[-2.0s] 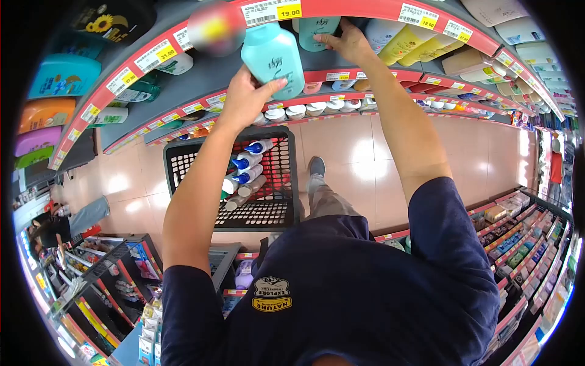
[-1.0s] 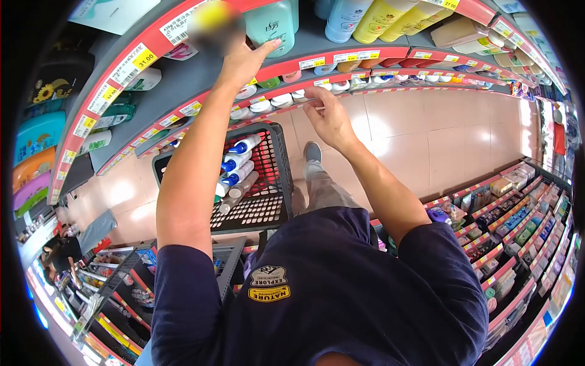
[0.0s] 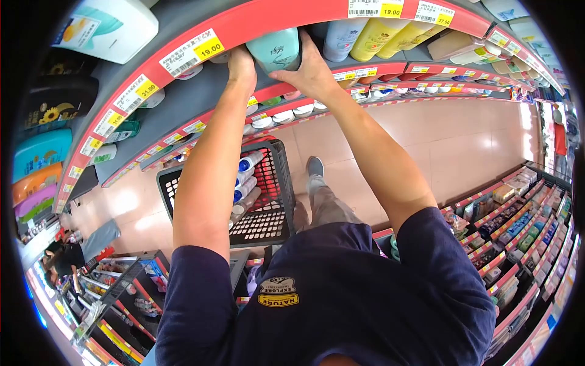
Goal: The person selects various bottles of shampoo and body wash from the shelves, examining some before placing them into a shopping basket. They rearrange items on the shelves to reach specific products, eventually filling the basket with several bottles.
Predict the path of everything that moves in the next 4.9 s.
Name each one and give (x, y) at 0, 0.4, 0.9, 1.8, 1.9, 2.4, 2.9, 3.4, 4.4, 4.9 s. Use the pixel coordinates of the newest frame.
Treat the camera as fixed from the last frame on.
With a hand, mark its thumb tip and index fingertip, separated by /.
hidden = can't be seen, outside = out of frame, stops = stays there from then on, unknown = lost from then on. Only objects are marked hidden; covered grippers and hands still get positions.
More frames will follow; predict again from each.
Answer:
beige shampoo bottle: (247, 201) (247, 201) (247, 201) (247, 201) (247, 201) (249, 200) (245, 211) (241, 217) (208, 72) (222, 57)
left hand: (233, 29)/(247, 25) (238, 26)/(255, 21) (248, 22)/(259, 18) (227, 210)/(218, 205) (233, 218)/(220, 209) (239, 215)/(239, 207) (235, 225)/(232, 217) (206, 213)/(201, 196) (204, 87)/(198, 76) (222, 75)/(209, 67)
right hand: (273, 76)/(304, 29) (275, 72)/(295, 29) (277, 70)/(296, 36) (284, 193)/(278, 176) (281, 203)/(276, 189) (279, 234)/(276, 221) (269, 230)/(265, 213) (242, 249)/(249, 224) (271, 212)/(276, 192) (286, 222)/(289, 206)

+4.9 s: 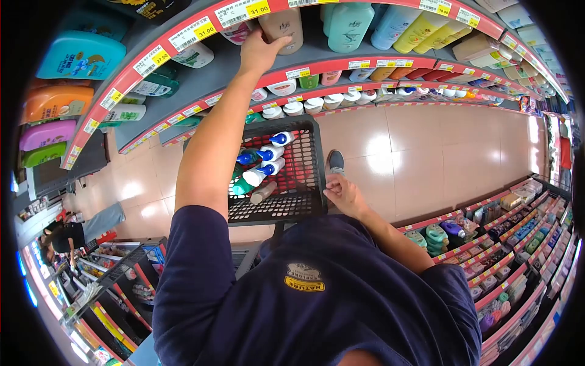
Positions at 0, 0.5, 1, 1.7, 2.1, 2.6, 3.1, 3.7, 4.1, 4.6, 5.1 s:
beige shampoo bottle: (283, 28) (294, 40) (294, 32) (294, 23) (294, 23) (294, 23) (294, 23) hidden hidden hidden hidden
beige shampoo bottle: (263, 193) (263, 193) (263, 193) (264, 193) (263, 203) (270, 165) (270, 59) (288, 36) (289, 36) (295, 37) (297, 37)
left hand: (288, 40)/(273, 33) (285, 35)/(265, 22) (271, 192)/(268, 179) (258, 200)/(257, 194) (241, 206)/(241, 192) (275, 192)/(272, 169) (278, 79)/(269, 66) (293, 47)/(284, 34) (292, 47)/(274, 33) (251, 32)/(266, 35) (258, 15)/(271, 15)
right hand: (326, 192)/(330, 177) (327, 189)/(330, 175) (317, 198)/(317, 185) (307, 211)/(307, 196) (284, 209)/(285, 182) (280, 187)/(283, 169) (314, 127)/(327, 104) (317, 93)/(332, 70) (301, 66)/(323, 37) (297, 65)/(310, 33) (288, 57)/(305, 28)

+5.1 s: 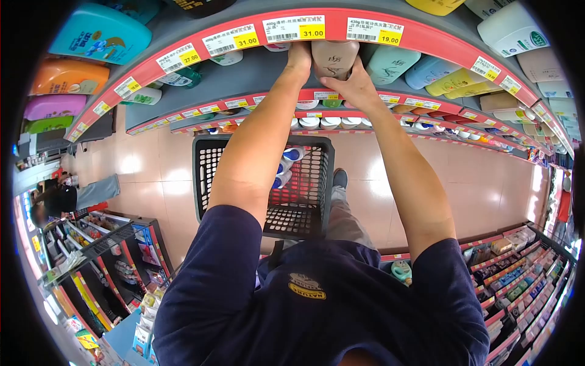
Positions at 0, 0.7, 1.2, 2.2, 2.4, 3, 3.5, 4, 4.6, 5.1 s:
white and pink bottle with blue pump: (282, 179) (282, 179) (276, 181) (279, 200) (280, 206) (278, 209) (258, 168) (257, 58) (264, 50) (267, 49)
left hand: (300, 25)/(312, 28) (258, 110)/(254, 106) (270, 191)/(273, 178) (272, 209)/(271, 194) (262, 207)/(259, 192) (264, 201)/(269, 191) (262, 183)/(263, 158) (267, 63)/(259, 48) (275, 67)/(262, 53) (277, 62)/(263, 50)
right hand: (323, 80)/(345, 52) (328, 126)/(349, 101) (309, 227)/(315, 206) (308, 225)/(312, 200) (294, 224)/(298, 194) (286, 235)/(283, 217) (265, 201)/(279, 179) (294, 228)/(308, 214) (302, 228)/(315, 216) (305, 229)/(317, 216)

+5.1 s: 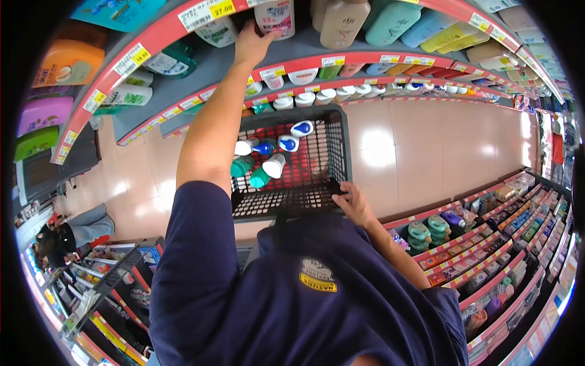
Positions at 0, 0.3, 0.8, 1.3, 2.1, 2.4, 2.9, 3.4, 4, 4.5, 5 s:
white and pink bottle with blue pump: (275, 18) (270, 29) stops
white and yellow bottle with blue pump: (288, 144) (288, 144) (291, 144) (300, 153) (299, 159) (292, 157) (278, 139) (215, 53) (217, 41) stops
left hand: (280, 33)/(262, 25) (276, 47)/(252, 40) (289, 154)/(291, 139) (288, 144)/(283, 134) (290, 149)/(289, 142) (278, 150)/(281, 143) (274, 147)/(270, 128) (211, 56)/(204, 45) (219, 53)/(203, 42) (196, 61)/(179, 59) (243, 166)/(242, 162)
right hand: (335, 197)/(343, 183) (333, 195)/(341, 181) (332, 196)/(342, 182) (328, 191)/(339, 173) (315, 181)/(314, 173) (307, 181)/(307, 172) (295, 179)/(300, 156) (310, 200)/(312, 193) (316, 184)/(318, 180) (303, 141)/(311, 120) (306, 134)/(306, 123)

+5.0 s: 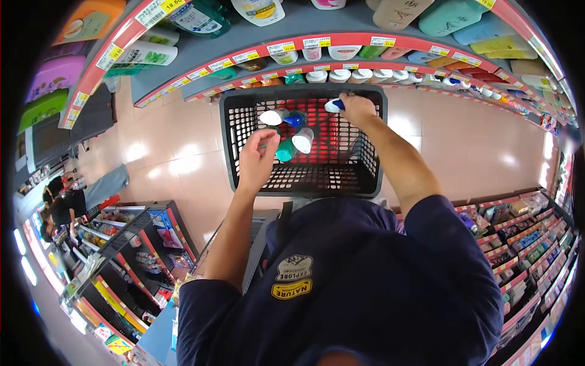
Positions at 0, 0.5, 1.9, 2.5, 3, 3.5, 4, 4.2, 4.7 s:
white and yellow bottle with blue pump: (259, 10) (259, 10) (259, 10) (259, 10) (259, 10) (259, 10) (261, 1) (263, 3) outside
white and pink bottle with blue pump: (335, 105) (342, 120) outside (330, 0) (333, 2) (340, 2) stops
left hand: (277, 138)/(275, 133) (334, 134)/(322, 106) (331, 7)/outside outside outside (261, 16)/(228, 17) (278, 1)/outside outside outside
right hand: (342, 112)/(344, 100) (360, 100)/(366, 89) (356, 54)/(374, 33) (324, 20)/outside (328, 17)/outside (345, 71)/(378, 41) (348, 119)/(374, 88) (342, 121)/(367, 89) (334, 129)/(357, 96)

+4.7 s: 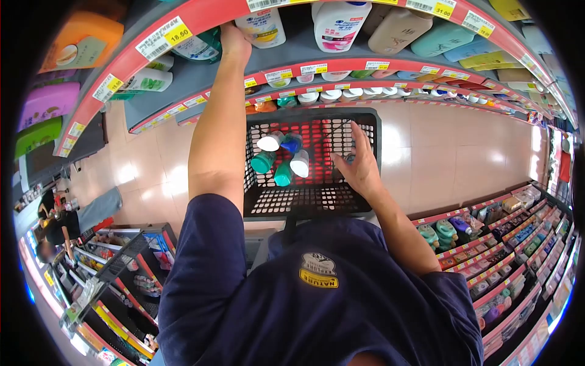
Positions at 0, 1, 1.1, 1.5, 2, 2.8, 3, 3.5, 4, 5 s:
white and green Clear bottle: (300, 164) (301, 162) (301, 161) (304, 160) (314, 156) (305, 164) (301, 157) (284, 157) (211, 138) (153, 88)
left hand: (220, 9)/(236, 1) (300, 183)/(306, 164) (300, 178)/(303, 164) (301, 174)/(303, 157) (299, 143)/(298, 133) (285, 143)/(274, 125) (280, 143)/(280, 135) (277, 170)/(273, 153) (216, 169)/(202, 149) (147, 98)/(139, 87)
right hand: (334, 157)/(355, 123) (327, 173)/(339, 142) (326, 177)/(339, 145) (334, 185)/(345, 159) (322, 196)/(330, 173) (308, 204)/(309, 191) (304, 198)/(305, 182) (281, 203)/(288, 186) (255, 195)/(261, 154) (285, 205)/(290, 178)

